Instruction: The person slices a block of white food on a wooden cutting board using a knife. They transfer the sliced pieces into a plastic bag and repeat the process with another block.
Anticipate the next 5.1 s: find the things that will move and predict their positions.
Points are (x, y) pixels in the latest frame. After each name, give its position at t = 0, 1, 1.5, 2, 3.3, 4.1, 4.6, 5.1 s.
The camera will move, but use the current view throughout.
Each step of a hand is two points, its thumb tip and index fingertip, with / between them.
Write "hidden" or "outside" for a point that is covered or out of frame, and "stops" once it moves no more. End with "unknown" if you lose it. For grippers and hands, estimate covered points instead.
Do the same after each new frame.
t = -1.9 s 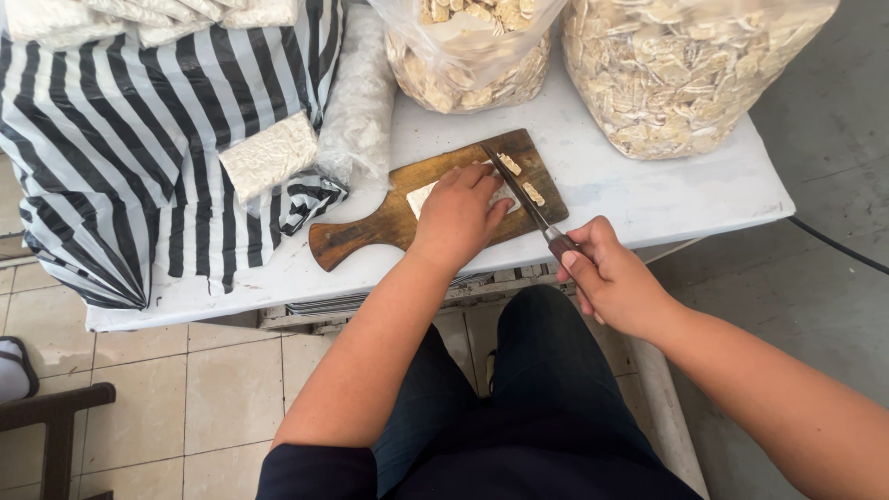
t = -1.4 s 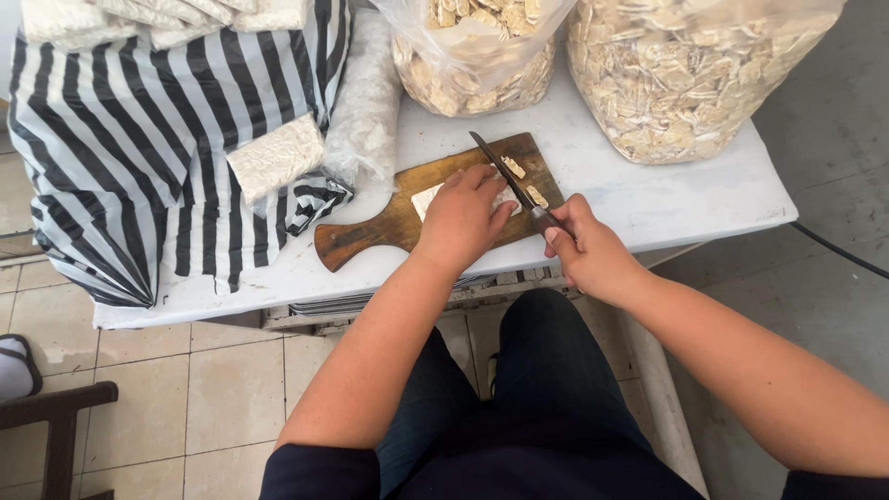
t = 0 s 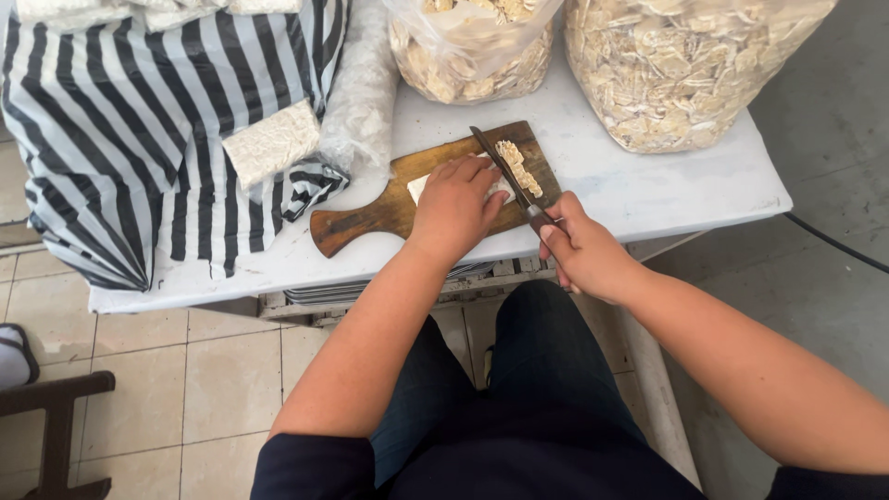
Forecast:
knife with dark blade and brown handle: (526, 203) (543, 225) (558, 247) (547, 213) (521, 202) (540, 220) stops
left hand: (503, 196)/(498, 175) (501, 196)/(495, 174) (501, 196)/(493, 173) (497, 210)/(488, 170) (491, 192)/(485, 169) stops
right hand: (547, 235)/(549, 225) (571, 259)/(571, 251) (587, 281)/(584, 274) (580, 246)/(573, 226) (547, 230)/(540, 216) (571, 253)/(562, 237) (563, 248)/(557, 236) (579, 255)/(569, 242)

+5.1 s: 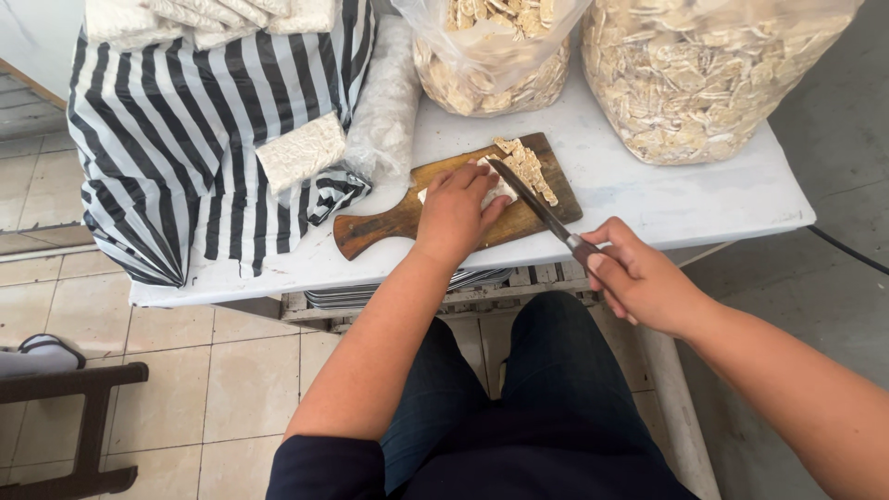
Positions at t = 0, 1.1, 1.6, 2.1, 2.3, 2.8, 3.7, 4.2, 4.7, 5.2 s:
knife with dark blade and brown handle: (558, 229) (562, 232) (531, 211) (582, 245) (556, 231) (534, 218) (536, 219) (571, 252) (546, 224) (520, 211)
right hand: (591, 261)/(582, 248) (594, 265)/(584, 252) (558, 239)/(551, 224) (614, 272)/(603, 265) (589, 262)/(578, 250) (559, 244)/(554, 233) (561, 247)/(554, 235) (601, 278)/(590, 269) (575, 254)/(566, 243) (546, 239)/(540, 225)

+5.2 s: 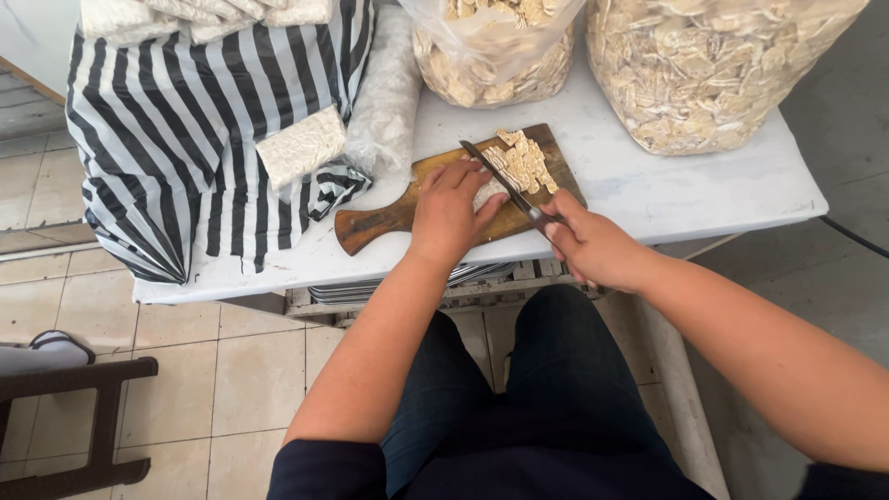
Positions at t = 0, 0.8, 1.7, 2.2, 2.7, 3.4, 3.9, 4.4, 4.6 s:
knife with dark blade and brown handle: (525, 206) (546, 222) (579, 240) (537, 218) (567, 249) (544, 223) (553, 240) (552, 232) (544, 228)
right hand: (551, 233)/(545, 219) (575, 253)/(568, 243) (614, 273)/(600, 262) (563, 244)/(556, 233) (594, 274)/(587, 267) (572, 251)/(563, 241) (580, 264)/(574, 257) (584, 263)/(573, 253) (571, 256)/(564, 246)

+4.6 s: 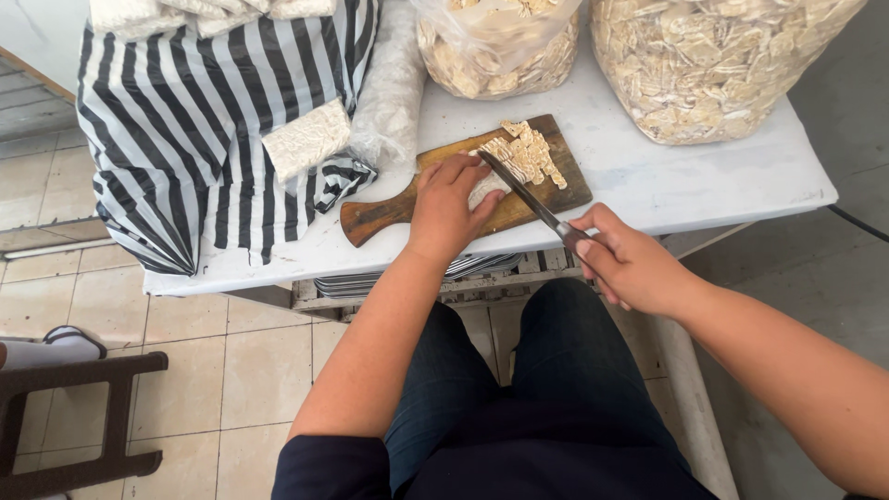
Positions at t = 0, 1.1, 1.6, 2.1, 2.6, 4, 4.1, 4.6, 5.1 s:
knife with dark blade and brown handle: (550, 218) (548, 216) (547, 218) (560, 219) (524, 201) (525, 204) (546, 222) (558, 220) (519, 201)
right hand: (577, 246)/(571, 237) (574, 242)/(566, 231) (572, 241)/(565, 233) (594, 250)/(582, 240) (548, 226)/(542, 213) (548, 223)/(543, 216) (567, 240)/(561, 233) (590, 245)/(581, 240) (545, 221)/(538, 212)

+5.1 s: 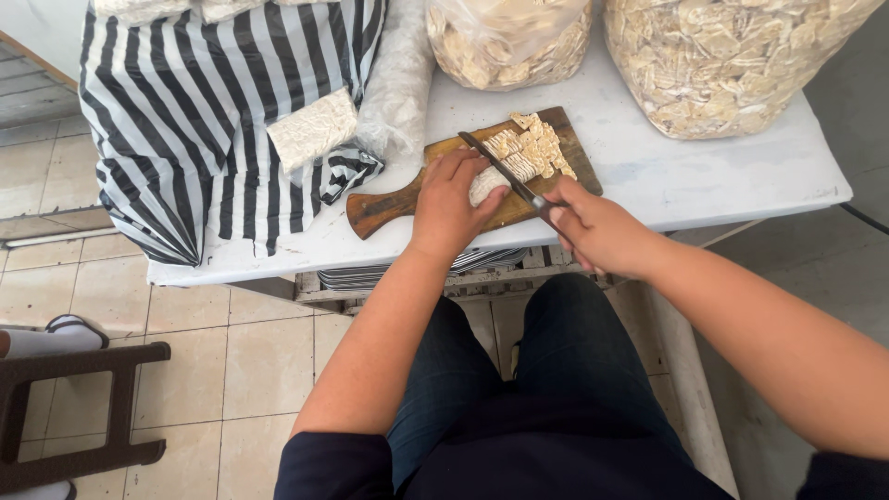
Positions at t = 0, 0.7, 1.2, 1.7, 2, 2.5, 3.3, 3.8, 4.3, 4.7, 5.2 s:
knife with dark blade and brown handle: (528, 194) (579, 217) (538, 203) (575, 239) (586, 227) (538, 208) (587, 226) (545, 213) (540, 211) (593, 240) (537, 211)
right hand: (554, 215)/(546, 206) (610, 243)/(599, 239) (564, 224)/(556, 217) (605, 260)/(594, 252) (622, 253)/(609, 249) (562, 228)/(556, 219) (619, 250)/(608, 247) (573, 234)/(562, 228) (563, 230)/(556, 225) (628, 263)/(612, 259) (562, 234)/(553, 226)

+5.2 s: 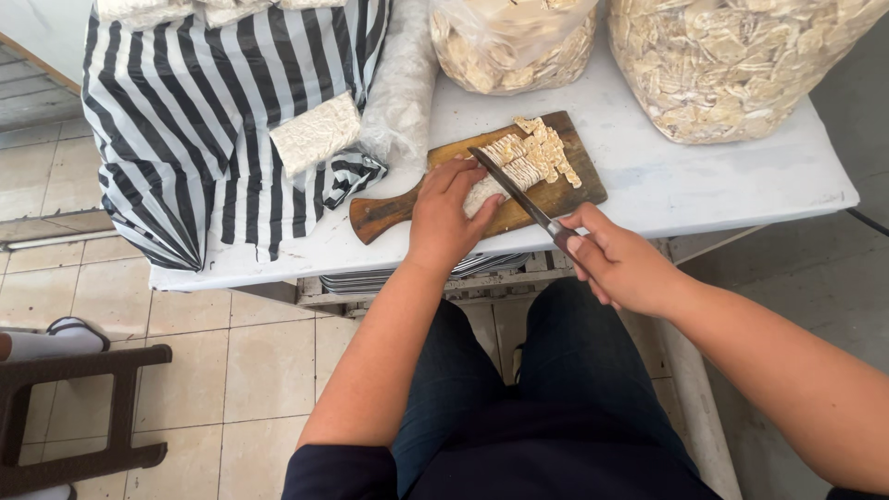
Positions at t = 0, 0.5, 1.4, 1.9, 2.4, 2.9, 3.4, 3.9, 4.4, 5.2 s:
knife with dark blade and brown handle: (542, 218) (563, 242) (539, 220) (556, 240) (551, 230) (520, 206) (588, 253) (543, 227) (519, 207) (542, 227)
right hand: (566, 242)/(557, 233) (593, 264)/(583, 259) (565, 243)/(555, 232) (582, 261)/(572, 252) (584, 255)/(573, 249) (545, 226)/(536, 218) (621, 279)/(608, 274) (573, 254)/(563, 243) (540, 230)/(535, 220) (569, 253)/(561, 245)

